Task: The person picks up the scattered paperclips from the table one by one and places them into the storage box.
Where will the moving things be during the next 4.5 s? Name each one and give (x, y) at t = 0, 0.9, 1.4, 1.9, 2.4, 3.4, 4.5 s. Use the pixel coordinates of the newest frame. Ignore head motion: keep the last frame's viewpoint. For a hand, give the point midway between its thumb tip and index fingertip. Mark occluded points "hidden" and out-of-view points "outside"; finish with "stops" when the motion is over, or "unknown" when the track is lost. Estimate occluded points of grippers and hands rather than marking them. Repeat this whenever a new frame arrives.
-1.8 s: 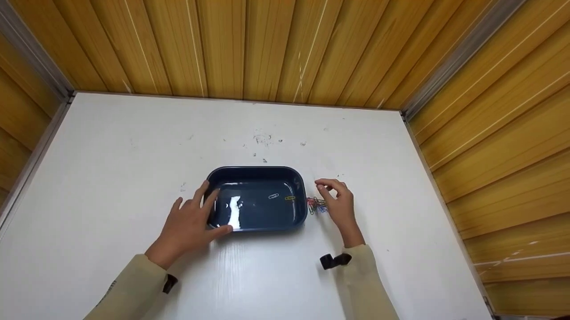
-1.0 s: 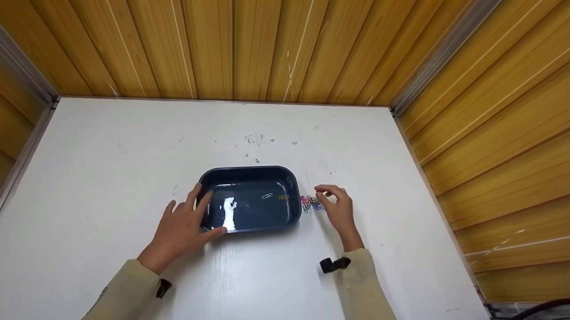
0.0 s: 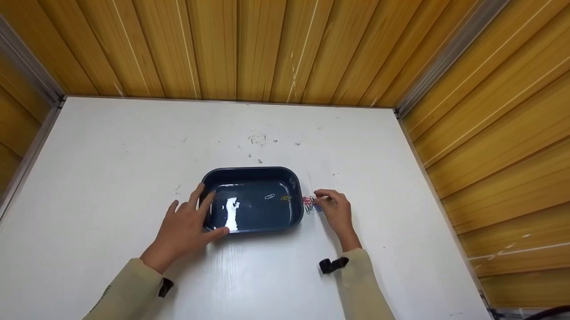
red paperclip: hidden hidden hidden hidden (314, 197) (309, 191) (296, 189)
right hand: (320, 198) (317, 201) (317, 200) (317, 200) (319, 199) (314, 192) (302, 192)

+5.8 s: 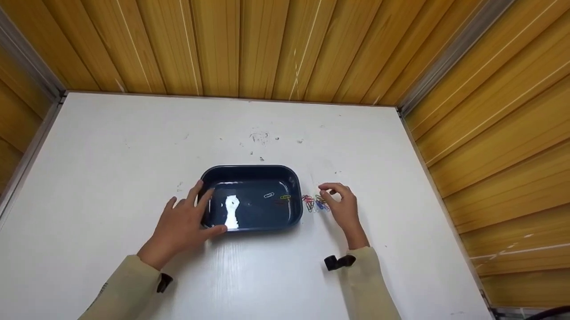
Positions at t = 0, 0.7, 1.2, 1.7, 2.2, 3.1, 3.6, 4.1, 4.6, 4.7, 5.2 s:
green paperclip: hidden hidden hidden (325, 199) (326, 194) (306, 188) (295, 188) (287, 204) (279, 220) stops
right hand: (325, 192) (331, 202) (327, 203) (328, 202) (332, 196) (311, 189) (302, 191) (299, 190) (307, 189) (309, 188) (315, 189)

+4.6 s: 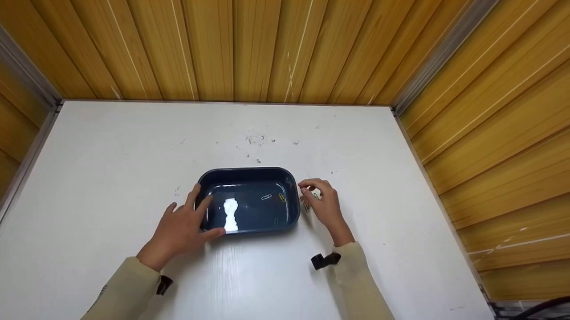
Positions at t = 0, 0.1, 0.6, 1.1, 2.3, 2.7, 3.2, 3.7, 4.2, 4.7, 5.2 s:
right hand: (304, 189) (305, 189) (311, 190) (319, 191) (322, 201) (321, 205) (321, 205) (321, 203) (323, 200) (320, 198) (316, 197)

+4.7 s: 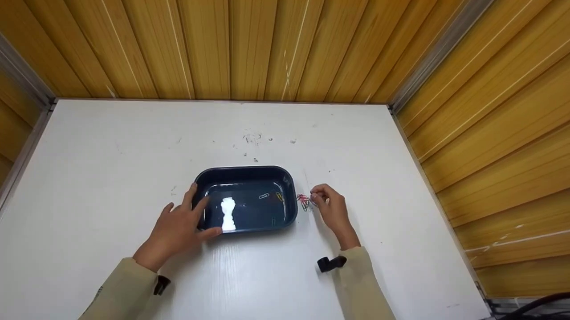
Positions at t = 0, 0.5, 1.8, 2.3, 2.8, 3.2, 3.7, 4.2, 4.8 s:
blue paperclip: (312, 196) (309, 194) (294, 194) (287, 196) (270, 207) stops
right hand: (317, 197) (314, 196) (300, 196) (293, 198) (300, 194) (313, 192) (321, 192) (325, 199) (323, 206)

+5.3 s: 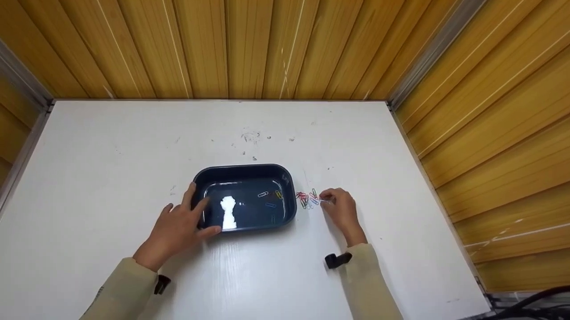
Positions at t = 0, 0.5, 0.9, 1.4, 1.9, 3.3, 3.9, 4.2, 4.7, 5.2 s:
white paperclip: (322, 200) (323, 200) (321, 196) (319, 193) (314, 192) (296, 191) (290, 195) (287, 194) (279, 205) (279, 205)
right hand: (326, 203) (327, 204) (326, 201) (324, 195) (319, 195) (302, 193) (296, 197) (294, 196) (292, 194) (304, 189)

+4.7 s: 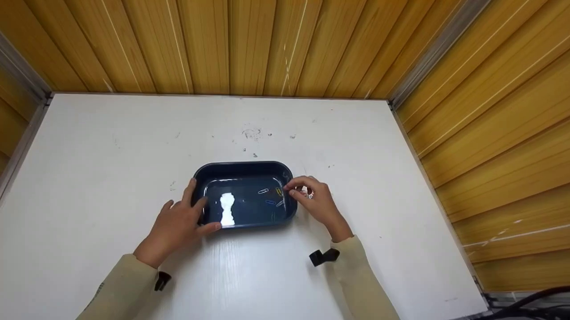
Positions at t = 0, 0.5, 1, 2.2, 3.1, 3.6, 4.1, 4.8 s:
right hand: (293, 192) (305, 187) (317, 185) (333, 191) (332, 198) (332, 200) stops

